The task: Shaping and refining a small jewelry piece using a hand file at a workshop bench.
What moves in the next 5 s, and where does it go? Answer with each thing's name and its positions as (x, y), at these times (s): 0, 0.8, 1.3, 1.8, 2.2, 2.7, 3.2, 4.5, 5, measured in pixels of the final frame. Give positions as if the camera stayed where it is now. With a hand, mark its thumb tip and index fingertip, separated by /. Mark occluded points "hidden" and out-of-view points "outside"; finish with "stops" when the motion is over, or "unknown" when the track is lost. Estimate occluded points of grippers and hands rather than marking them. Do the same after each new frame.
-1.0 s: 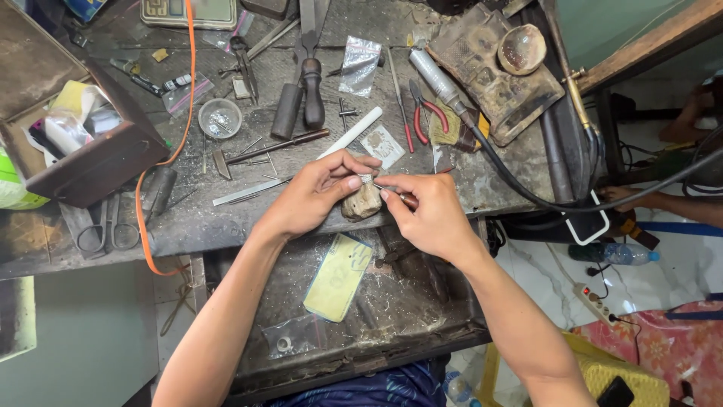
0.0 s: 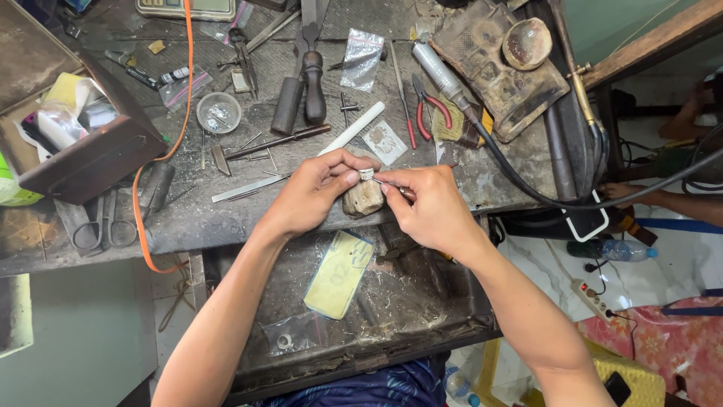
left hand: (357, 173)/(372, 164) (361, 180)/(364, 175) (360, 179)/(361, 176) stops
right hand: (388, 187)/(376, 180) (387, 186)/(374, 180) (387, 182)/(377, 184) (383, 183)/(387, 192) (384, 186)/(392, 198) (383, 191)/(390, 202) (385, 185)/(395, 198) stops

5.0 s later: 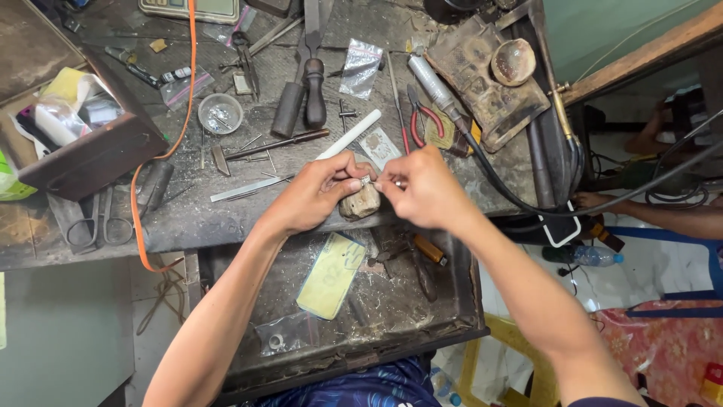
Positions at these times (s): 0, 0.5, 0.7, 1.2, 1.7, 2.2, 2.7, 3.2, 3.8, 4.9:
right hand: (381, 193)/(391, 201) (381, 192)/(392, 201) (383, 189)/(388, 201) (398, 190)/(386, 184) (386, 191)/(372, 184) (385, 191)/(374, 184) (384, 186)/(378, 187) (382, 188)/(387, 196) (382, 194)/(386, 206) (380, 186)/(379, 197)

